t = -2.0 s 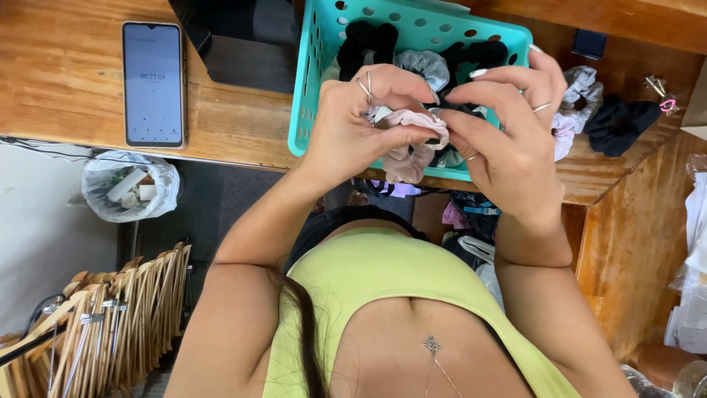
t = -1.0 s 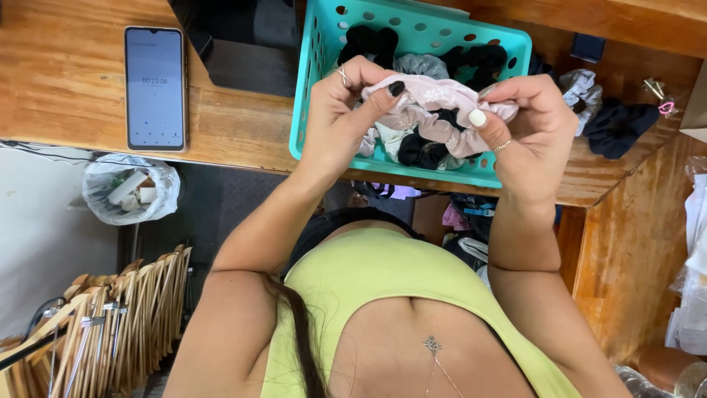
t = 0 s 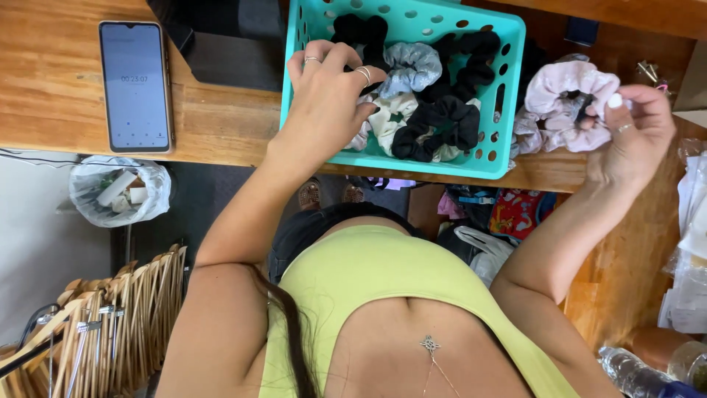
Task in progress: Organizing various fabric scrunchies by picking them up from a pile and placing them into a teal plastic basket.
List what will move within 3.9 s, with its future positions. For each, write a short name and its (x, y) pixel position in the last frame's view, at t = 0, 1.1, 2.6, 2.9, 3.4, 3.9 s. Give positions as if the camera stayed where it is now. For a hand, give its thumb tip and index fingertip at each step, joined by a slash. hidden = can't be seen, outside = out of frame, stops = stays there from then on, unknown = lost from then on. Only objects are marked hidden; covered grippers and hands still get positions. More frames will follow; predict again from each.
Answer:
pale pink scrunchie: (571, 103) (546, 97) (546, 97) (546, 97) (546, 97) hidden
black scrunchie: (436, 126) (428, 121) (468, 85) (473, 87) (651, 73) (545, 96)
left hand: (367, 106)/(379, 75) (424, 134)/(406, 75) (426, 117)/(422, 86) (418, 114)/(405, 86) (390, 117)/(379, 58) (388, 117)/(381, 72)
right hand: (607, 93)/(621, 93) (455, 97)/(456, 104) (501, 72)/(515, 64) (516, 71)/(535, 67) (678, 69)/(665, 62) (556, 89)/(566, 78)

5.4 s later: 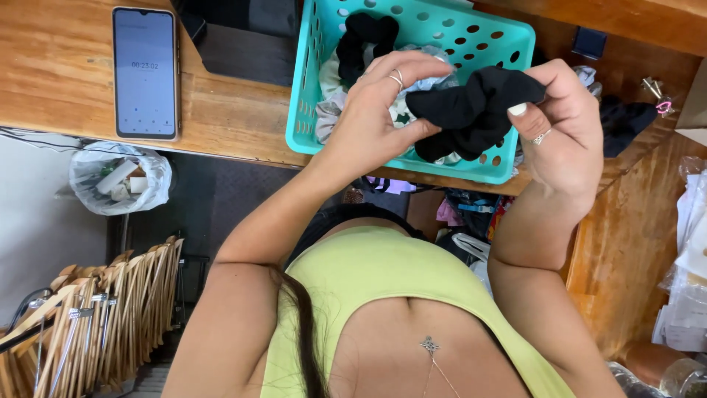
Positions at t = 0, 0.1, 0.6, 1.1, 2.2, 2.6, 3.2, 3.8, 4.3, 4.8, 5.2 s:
black scrunchie: (473, 108) (471, 103) (449, 106) (478, 80) (476, 90) (619, 82) (565, 72) hidden hidden hidden hidden
cream satin scrunchie: (447, 157) (447, 157) (447, 157) (447, 157) (447, 157) (447, 157) (447, 157) (447, 157) (452, 137) (451, 125) (447, 111)
left hand: (443, 122)/(448, 71) (441, 116)/(444, 88) (411, 71)/(418, 82) (439, 130)/(435, 63) (437, 118)/(427, 58) (427, 141)/(433, 92) (401, 113)/(402, 92) (411, 130)/(392, 118) (401, 119)/(396, 112) (440, 116)/(443, 78) (413, 100)/(415, 91)
right hand: (515, 104)/(515, 88) (504, 101)/(504, 90) (511, 90)/(505, 89) (520, 92)/(515, 45) (514, 108)/(543, 59) (653, 80)/(669, 52) (584, 75)/(581, 63) (467, 97)/(472, 81) (456, 118)/(456, 113) (461, 114)/(480, 94) (469, 105)/(488, 90)

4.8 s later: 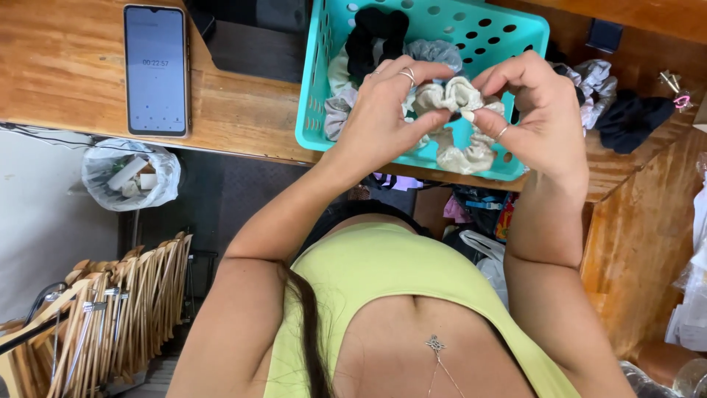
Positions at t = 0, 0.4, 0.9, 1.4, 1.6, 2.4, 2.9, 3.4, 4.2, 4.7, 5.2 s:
cream satin scrunchie: (462, 124) (458, 110) (468, 102) (464, 122) (463, 119) (663, 88) (602, 155) (590, 160) stops
light blue patterned scrunchie: (433, 56) (433, 56) (433, 56) (433, 56) (433, 56) (433, 56) (433, 56) (433, 56) (423, 66) (465, 91) (491, 108)
left hand: (449, 113)/(452, 75) (421, 97)/(424, 89) (451, 114)/(452, 66) (436, 95)/(434, 93) (429, 81)/(429, 77) (398, 83)/(404, 74) (401, 85)/(398, 82) (394, 81)/(394, 68) (411, 95)/(400, 67) (447, 114)/(447, 43) (458, 94)/(454, 92)
right hand: (471, 111)/(490, 91) (479, 102)/(498, 87) (481, 89)/(482, 74) (467, 113)/(463, 97) (461, 110)/(463, 104) (648, 100)/(669, 97) (617, 149)/(634, 143) (600, 153)/(625, 135) (453, 71)/(440, 64) (500, 69)/(498, 68) (480, 113)/(499, 70)

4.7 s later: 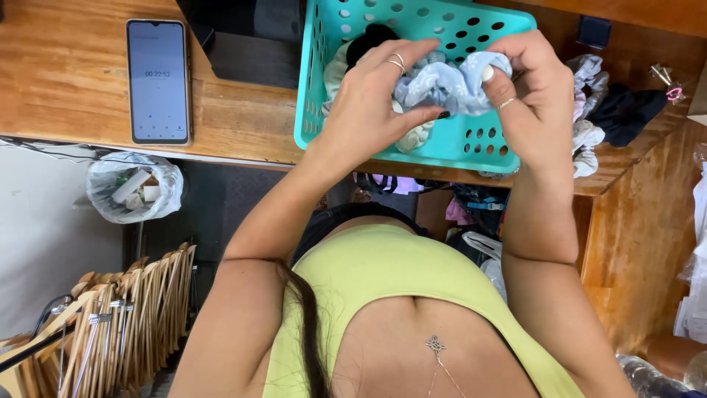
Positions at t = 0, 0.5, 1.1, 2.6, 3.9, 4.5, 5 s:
light blue patterned scrunchie: (453, 85) (478, 99) (485, 100) (623, 106) (610, 111) stops
black scrunchie: (372, 42) (372, 42) (372, 42) (372, 42) (407, 70) (436, 112) (466, 107)
left hand: (440, 112)/(437, 43) (449, 91)/(445, 89) (442, 86)/(449, 71) (393, 102)/(395, 62) (380, 65)/(392, 72) (422, 82)/(442, 81) (421, 74)/(440, 58)
right hand: (489, 65)/(487, 65) (471, 108)/(489, 67) (501, 83)/(507, 85) (658, 93)/(661, 91) (463, 110)/(471, 73) (450, 111)/(463, 95) (510, 80)/(510, 85)

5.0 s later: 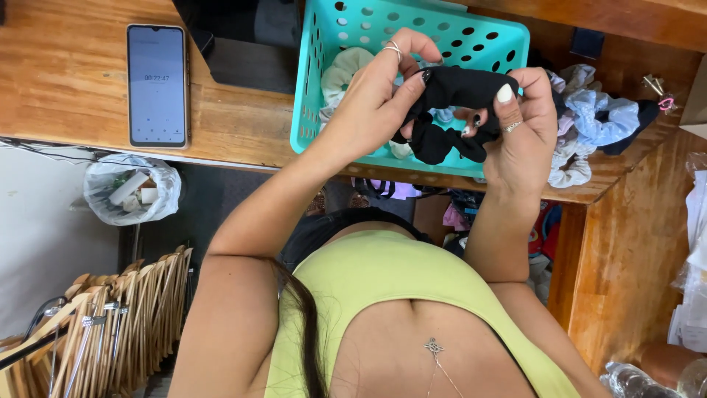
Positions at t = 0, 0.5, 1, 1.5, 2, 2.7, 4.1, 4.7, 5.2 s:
black scrunchie: (458, 111) (456, 113) (456, 90) (468, 98) (490, 89) (585, 92) (580, 105) stops
white scrunchie: (400, 148) (400, 148) (400, 148) (400, 148) (400, 148) (404, 124) (449, 118) (457, 115) (451, 135)
left hand: (417, 79)/(435, 63) (430, 131)/(430, 78) (436, 141)/(452, 59) (415, 141)/(448, 75) (423, 106)/(441, 40) (375, 98)/(381, 107) (422, 94)/(429, 94) (411, 95)/(390, 103) (452, 146)/(457, 100)
right hand: (504, 86)/(504, 91) (519, 76)/(524, 81) (453, 125)/(535, 31) (499, 106)/(545, 35) (512, 99)/(559, 62) (600, 96)/(650, 57) (459, 117)/(478, 97) (502, 113)/(513, 102) (461, 128)/(488, 90)

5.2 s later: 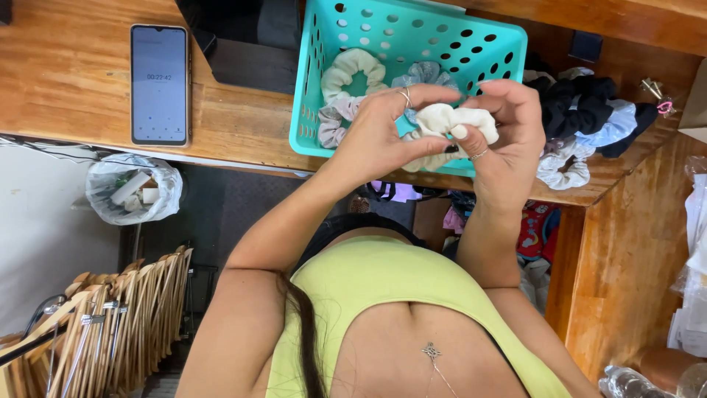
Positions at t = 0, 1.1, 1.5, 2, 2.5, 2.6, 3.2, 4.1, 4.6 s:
white scrunchie: (451, 133) (437, 114) (442, 119) (450, 116) (552, 103) (584, 95) (566, 96) (580, 95) (580, 95)
blue-gray patterned scrunchie: (426, 82) (426, 82) (426, 82) (426, 82) (426, 82) (426, 82) (430, 82) (450, 101) (463, 80)
left hand: (452, 145)/(457, 99) (433, 102)/(435, 94) (449, 118)/(449, 99) (424, 91)/(423, 96) (428, 127)/(432, 84) (409, 120)/(421, 76) (389, 72)/(435, 85) (436, 110)/(449, 105) (430, 111)/(427, 102)
right hand: (461, 127)/(488, 90) (469, 132)/(491, 80) (457, 124)/(469, 114) (492, 113)/(499, 112) (603, 96)/(615, 99) (634, 86)/(643, 90) (596, 98)/(597, 89) (443, 124)/(457, 76) (493, 89)/(505, 81)

